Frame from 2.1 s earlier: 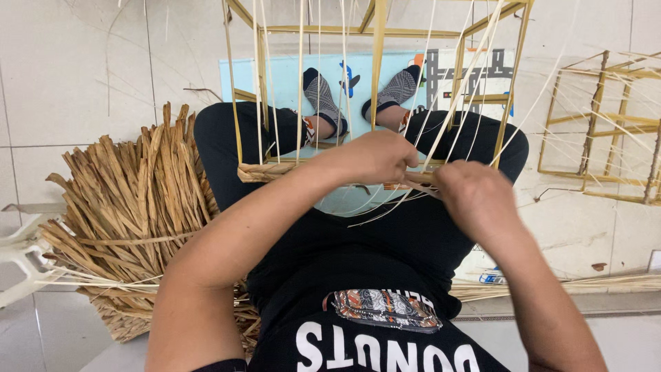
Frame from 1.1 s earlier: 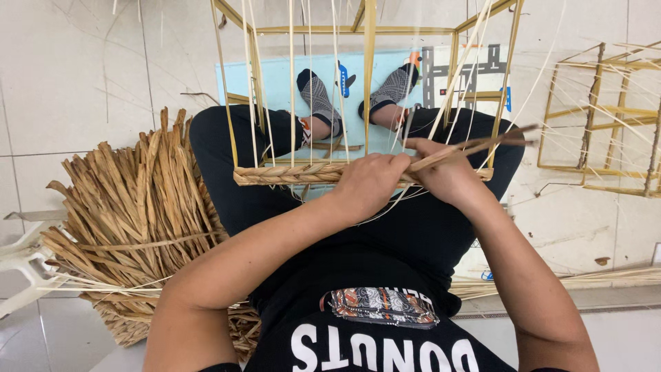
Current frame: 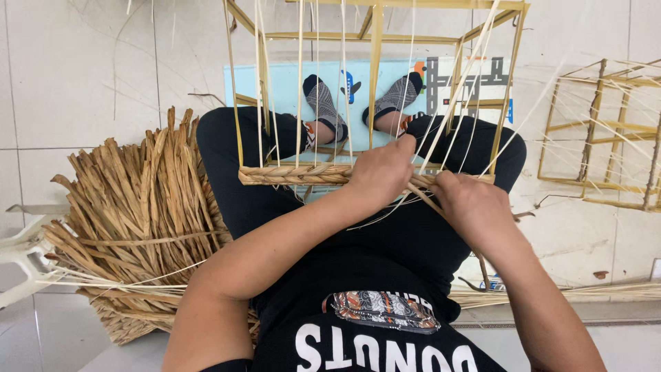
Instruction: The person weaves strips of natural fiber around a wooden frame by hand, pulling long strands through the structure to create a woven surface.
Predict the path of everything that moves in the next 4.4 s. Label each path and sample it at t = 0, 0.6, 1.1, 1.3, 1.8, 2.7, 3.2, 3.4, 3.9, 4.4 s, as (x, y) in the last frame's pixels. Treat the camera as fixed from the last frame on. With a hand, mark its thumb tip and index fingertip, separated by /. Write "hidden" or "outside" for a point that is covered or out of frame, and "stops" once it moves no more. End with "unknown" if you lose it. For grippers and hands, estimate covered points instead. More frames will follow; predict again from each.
left hand: (411, 164)/(408, 160) (424, 171)/(421, 168) (415, 166)/(414, 158) (421, 167)/(421, 160) (419, 173)/(421, 171) (435, 175)/(431, 169) (431, 171)/(427, 166) (433, 165)/(430, 160) (435, 170)/(434, 166) (208, 106)/(211, 96)
right hand: (433, 189)/(441, 190) (446, 175)/(451, 172) (453, 161)/(441, 172) (475, 163)/(467, 146) (460, 176)/(464, 170) (473, 172)/(476, 161) (448, 170)/(444, 167) (465, 173)/(455, 165) (444, 173)/(449, 170) (455, 163)/(483, 165)

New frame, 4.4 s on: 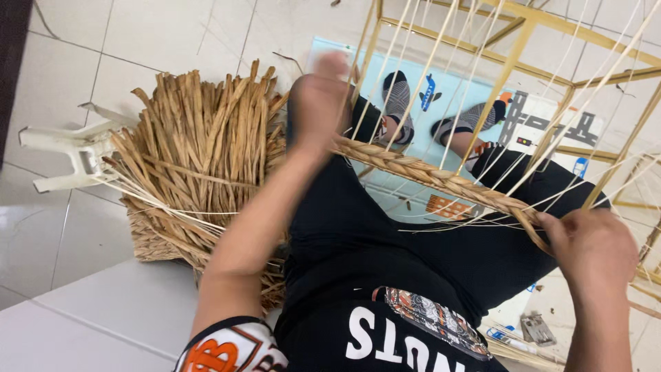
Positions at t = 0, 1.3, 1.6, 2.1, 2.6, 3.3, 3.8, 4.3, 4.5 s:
yellow basket frame with white spokes and woven edge: (485, 103) (503, 115) (522, 116) (522, 116) (547, 122) (538, 122) (517, 117) (503, 118) (508, 117)
long thick tan fiber strip: hidden (453, 184) (547, 224) (633, 241) outside (617, 281) (604, 290) (602, 282) (598, 287)
left hand: (338, 75)/(343, 67) (422, 157)/(426, 138) (444, 152)/(453, 144) (527, 198)/(549, 175) (589, 213)/(602, 209) (565, 232)/(555, 224) (533, 216)/(530, 211) (519, 218)/(517, 216) (529, 207)/(525, 199)
right hand: (543, 218)/(572, 232) (487, 225)/(486, 216) (611, 280)/(619, 264) outside (629, 262)/outside (563, 240)/(564, 233) (543, 242)/(555, 246) (513, 221)/(522, 218) (524, 227)/(529, 223)

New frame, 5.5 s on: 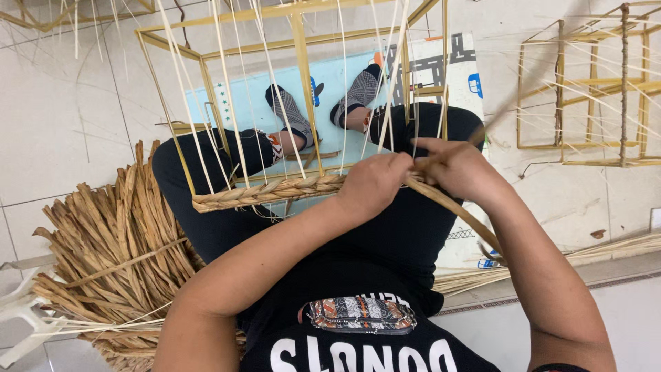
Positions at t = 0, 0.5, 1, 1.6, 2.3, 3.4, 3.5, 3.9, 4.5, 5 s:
long thick tan fiber strip: (465, 215) (457, 227) (460, 224) (542, 119) (507, 123) (497, 162) (504, 179) (503, 170) (507, 175) (481, 212)
left hand: (406, 169)/(404, 165) (409, 168)/(410, 164) (420, 156)/(418, 151) (427, 159)/(420, 156) (424, 161)/(422, 154) (432, 150)/(425, 148) (428, 147)/(419, 148) (429, 153)/(428, 145) (438, 158)/(429, 156) (436, 154)/(431, 152)
right hand: (418, 164)/(414, 160) (448, 169)/(438, 162) (446, 174)/(455, 172) (448, 150)/(453, 146) (443, 171)/(441, 169) (441, 159)/(443, 154) (441, 160)/(447, 159) (443, 163)/(446, 175) (453, 148)/(458, 141) (452, 155)/(450, 150)

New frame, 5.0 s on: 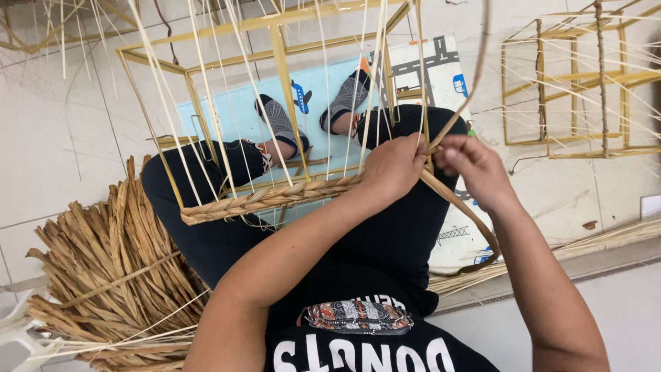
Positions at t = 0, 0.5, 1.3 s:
long thick tan fiber strip: (470, 213) (459, 192) (467, 200)
right hand: (440, 157)/(438, 153) (434, 125)/(428, 118) (521, 104)/(524, 95)

